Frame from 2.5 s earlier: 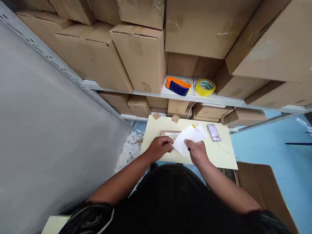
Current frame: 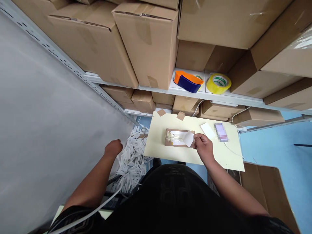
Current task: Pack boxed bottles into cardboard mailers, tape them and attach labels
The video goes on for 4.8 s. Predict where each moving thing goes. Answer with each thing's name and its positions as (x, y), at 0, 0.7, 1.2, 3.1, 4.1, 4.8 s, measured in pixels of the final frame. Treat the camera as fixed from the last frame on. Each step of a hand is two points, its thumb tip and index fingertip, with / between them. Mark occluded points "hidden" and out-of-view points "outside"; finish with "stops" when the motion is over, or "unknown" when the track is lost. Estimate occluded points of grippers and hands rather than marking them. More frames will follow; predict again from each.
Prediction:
white shipping label: (189, 138) (180, 139) (179, 137) (195, 132) outside outside
small taped cardboard mailer: (179, 138) (179, 138) (181, 137) (196, 133) outside outside
left hand: (121, 146)/(121, 146) (175, 137)/(172, 141) (173, 136)/(173, 135) (184, 135)/(183, 127) outside/(309, 145) outside
right hand: (195, 135)/(193, 138) (193, 148)/(191, 144) (190, 140)/(186, 137) unknown

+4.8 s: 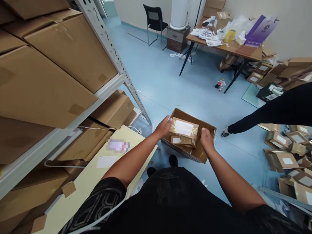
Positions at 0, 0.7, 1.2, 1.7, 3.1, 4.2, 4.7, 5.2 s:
white shipping label: (184, 127) (171, 143) hidden hidden hidden hidden hidden hidden
small taped cardboard mailer: (184, 128) (172, 144) hidden hidden hidden hidden hidden hidden
left hand: (172, 119)/(171, 116) (124, 155)/(128, 149) outside outside outside outside unknown
right hand: (203, 128)/(201, 128) (170, 125)/(168, 125) (137, 165)/(138, 160) (108, 220)/(113, 206) outside outside outside unknown

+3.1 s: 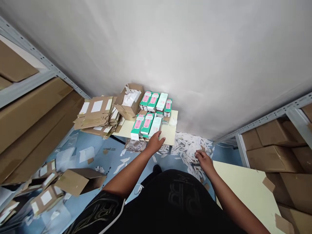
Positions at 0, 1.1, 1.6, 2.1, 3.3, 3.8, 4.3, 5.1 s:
green and white bottle box: (156, 126) (158, 126) (170, 136) hidden (268, 232) (276, 225) (268, 228) (269, 222)
left hand: (164, 138)/(162, 132) (160, 129)/(154, 124) (170, 125)/(171, 128) (196, 157)/(203, 144) outside outside/(300, 230) (274, 230)/(272, 225) (258, 216)/(282, 228)
right hand: (196, 153)/(195, 151) (177, 131)/(175, 131) (173, 135)/(172, 125) unknown

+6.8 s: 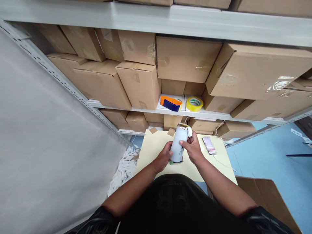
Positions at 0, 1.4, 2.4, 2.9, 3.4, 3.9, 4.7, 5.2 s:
green and white bottle box: (176, 160) (176, 160) (177, 158) (178, 157) (178, 155) (180, 157) (179, 156) (175, 153)
pale blue bottle: (179, 143) (181, 143) (183, 150) (178, 157) (178, 156) hidden hidden hidden
left hand: (173, 151)/(177, 144) (179, 153)/(179, 144) (173, 156)/(171, 155) (173, 156)/(173, 155) (175, 156)/(173, 149) (175, 164)/(178, 158) (176, 164)/(178, 157) (175, 163)/(171, 151)
right hand: (180, 141)/(184, 133) (178, 140)/(182, 133) (184, 147)/(189, 138) (176, 161)/(177, 153) (180, 162)/(182, 155) (181, 164)/(184, 152) (183, 161)/(183, 154) (179, 163)/(176, 153)

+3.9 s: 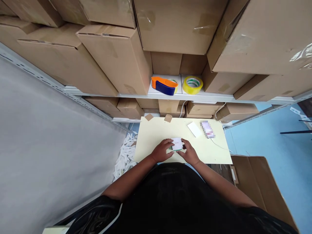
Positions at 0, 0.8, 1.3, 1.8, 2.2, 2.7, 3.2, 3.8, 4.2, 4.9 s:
green and white bottle box: (177, 145) (176, 143) (172, 140) (153, 122) stops
orange and blue tape dispenser: (164, 85) (164, 85) (164, 85) (164, 85) (164, 85) (164, 85) (164, 85) (163, 86) (174, 98) (187, 141)
left hand: (172, 152)/(174, 146) (172, 151)/(174, 145) (172, 150)/(168, 138) (152, 128)/(152, 120) (151, 130)/(150, 123) (155, 142)/(155, 140) (164, 142)/(164, 139) (165, 142)/(166, 140) (160, 143)/(161, 142) (169, 148)/(168, 146)
right hand: (178, 151)/(181, 139) (180, 148)/(180, 141) (176, 149)/(173, 140) (155, 130)/(155, 122) (158, 130)/(161, 125) (174, 136)/(174, 133) (185, 132)/(184, 130) (172, 95)/(172, 87) (179, 108)/(179, 104) (191, 147)/(189, 146)

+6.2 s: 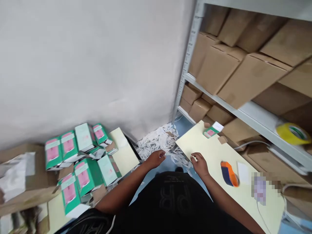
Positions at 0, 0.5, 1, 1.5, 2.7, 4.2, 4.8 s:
folding cardboard mailer with old white labels: hidden outside outside outside outside (227, 178) (220, 155)
left hand: (165, 157)/(166, 155) (146, 159)/(146, 158) (111, 199)/(111, 194) outside outside (202, 169)/(201, 155) (207, 145)/(213, 139)
right hand: (192, 156)/(190, 156) (166, 140)/(165, 140) (129, 161)/(131, 160) (84, 208)/(92, 200) (100, 175)/(104, 171) (247, 182)/(234, 169) (229, 162)/(230, 159)

